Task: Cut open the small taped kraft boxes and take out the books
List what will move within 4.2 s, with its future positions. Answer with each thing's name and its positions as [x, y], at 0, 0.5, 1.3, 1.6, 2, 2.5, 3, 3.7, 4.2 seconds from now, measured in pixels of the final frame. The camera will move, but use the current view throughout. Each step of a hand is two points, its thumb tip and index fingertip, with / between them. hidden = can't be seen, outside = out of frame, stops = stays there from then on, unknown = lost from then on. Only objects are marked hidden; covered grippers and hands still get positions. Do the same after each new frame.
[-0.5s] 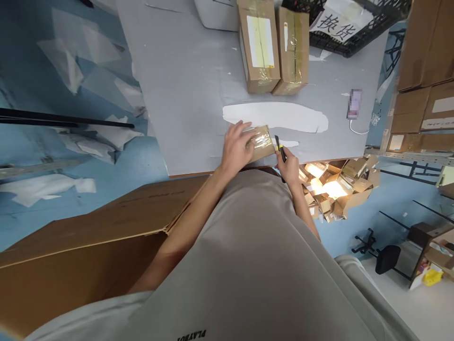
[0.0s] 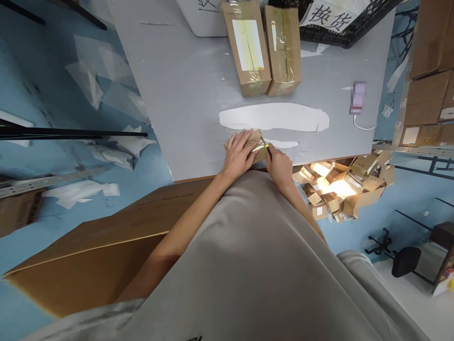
small taped kraft box: [253, 148] [254, 146] [257, 151] [257, 151] [244, 148] [227, 148] [243, 141] [241, 145] [242, 137]
black and yellow utility knife: [267, 149] [267, 147] [272, 157] [272, 157] [289, 137] [290, 142] stops
left hand: [259, 151]/[261, 141] [259, 151]/[263, 142] [260, 152]/[260, 138] [264, 159]/[257, 137] [240, 168]/[221, 140] [213, 170]/[201, 151] [224, 140]/[223, 147] [238, 154]/[232, 146] [234, 152]/[230, 141]
right hand: [270, 153]/[268, 144] [272, 157]/[271, 155] [275, 161]/[272, 157] [274, 163]/[272, 159] [288, 143]/[291, 135] [249, 147]/[250, 144] [264, 139]/[267, 144] [258, 136]/[260, 124] [258, 114]/[263, 115]

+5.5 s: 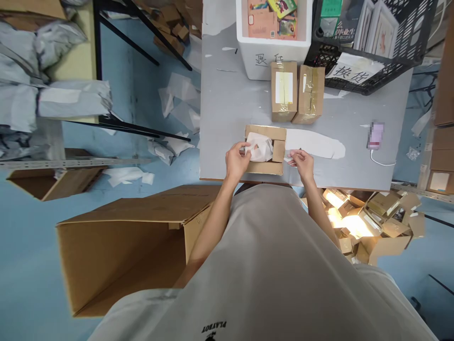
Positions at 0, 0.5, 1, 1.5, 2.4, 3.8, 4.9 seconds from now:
white wrapping sheet: [260, 147] [257, 147] [262, 154] [248, 154] [251, 145] [226, 119] [226, 119]
small peach picture book: hidden hidden [263, 170] [258, 160] [283, 147] [264, 146] [256, 143]
left hand: [248, 152]/[251, 147] [241, 151]/[242, 145] [244, 159]/[244, 152] [242, 150]/[243, 144] [247, 142]/[247, 137] [253, 152]/[253, 150] [246, 153]/[248, 147]
right hand: [290, 150]/[291, 153] [272, 156]/[277, 148] [291, 138]/[294, 130] [281, 155]/[294, 139] [289, 158]/[293, 158] [269, 152]/[266, 150] [269, 152]/[267, 144]

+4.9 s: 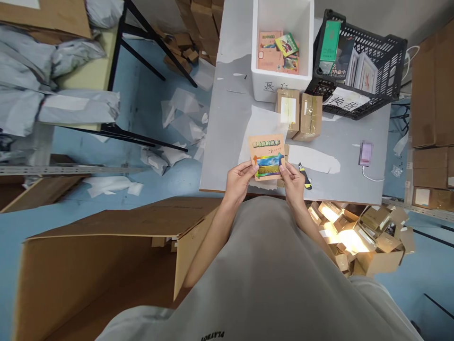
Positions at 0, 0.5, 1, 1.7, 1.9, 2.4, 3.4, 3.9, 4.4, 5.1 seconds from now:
small peach picture book: [267, 157] [276, 155] [273, 160] [272, 157] [271, 158] [265, 168] [266, 161] [275, 156] [277, 158] [257, 160]
left hand: [259, 166]/[258, 160] [274, 173]/[274, 166] [265, 165]/[265, 167] [262, 164]/[262, 166] [254, 162]/[254, 165] [257, 165]/[252, 165] [253, 160]/[253, 162] [275, 172]/[280, 166] [278, 177]/[286, 171] [261, 159]/[271, 156]
right hand: [280, 165]/[276, 158] [274, 166]/[271, 164] [284, 163]/[280, 155] [279, 164]/[273, 164] [278, 164]/[271, 162] [276, 166]/[271, 164] [279, 161]/[275, 170] [270, 159]/[267, 158] [270, 160]/[266, 157] [251, 180]/[242, 173]

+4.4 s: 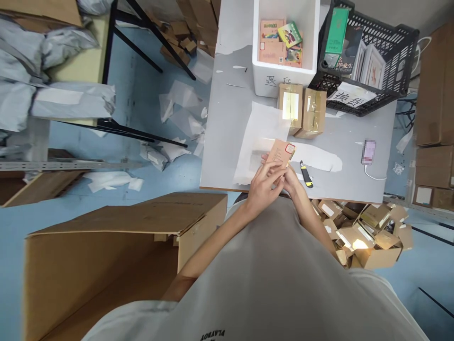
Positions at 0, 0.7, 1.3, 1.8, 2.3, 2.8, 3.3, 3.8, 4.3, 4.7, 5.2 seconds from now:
white wrapping sheet: [260, 141] [260, 141] [260, 141] [260, 141] [260, 141] [261, 152] [261, 155] [269, 145] [276, 158] [276, 179] [287, 153]
small peach picture book: [279, 158] [258, 160] [256, 168] [263, 174] [278, 22] stops
left hand: [280, 176]/[288, 171] [262, 157]/[273, 155] [251, 161]/[245, 161] [255, 174]/[254, 169] [226, 19]/[227, 4] unknown
right hand: [271, 159]/[268, 155] [251, 179]/[243, 172] [271, 170]/[264, 168] [272, 177]/[272, 174] [316, 69]/[323, 55] [286, 158]/[286, 160] [278, 158]/[281, 159] [290, 152]/[291, 158] [303, 168]/[299, 177] [307, 161]/[301, 160] [296, 163]/[304, 147]

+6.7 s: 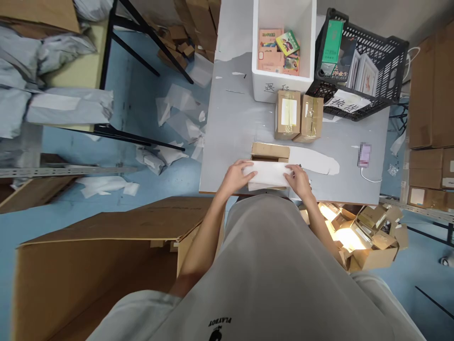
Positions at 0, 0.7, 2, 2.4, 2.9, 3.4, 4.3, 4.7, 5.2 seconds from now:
small taped kraft box: [270, 163] [275, 167] [275, 167] [290, 188] [316, 238] [361, 248] hidden hidden hidden
white wrapping sheet: [268, 173] [271, 170] [270, 168] [284, 185] [311, 231] [354, 240] hidden hidden hidden
left hand: [252, 171]/[255, 167] [256, 170]/[264, 162] [259, 166]/[253, 164] [272, 184]/[266, 179] [303, 226]/[298, 217] [348, 241]/[346, 228] [339, 226]/[341, 218] [320, 223]/[320, 211] [273, 205]/[276, 193]

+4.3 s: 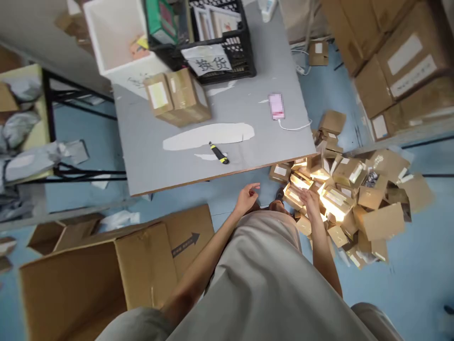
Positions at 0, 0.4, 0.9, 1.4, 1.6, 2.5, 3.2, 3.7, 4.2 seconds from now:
small taped kraft box: [189, 95] [189, 95] [189, 95] [188, 94] [196, 96] [182, 145] [182, 172] [175, 166] [181, 167]
left hand: [255, 194]/[261, 185] [220, 196]/[223, 183] [156, 190]/[159, 178] [130, 151]/[136, 140] [134, 146]/[141, 138] [142, 165]/[147, 156] [155, 191]/[157, 178] [147, 182]/[151, 176] unknown
right hand: [304, 188]/[302, 190] [260, 176]/[263, 177] [176, 169]/[193, 165] [160, 118]/[186, 104] [168, 114]/[193, 100] [159, 168]/[174, 146] [166, 185]/[186, 165] [154, 173]/[173, 167] [177, 169]/[188, 172]

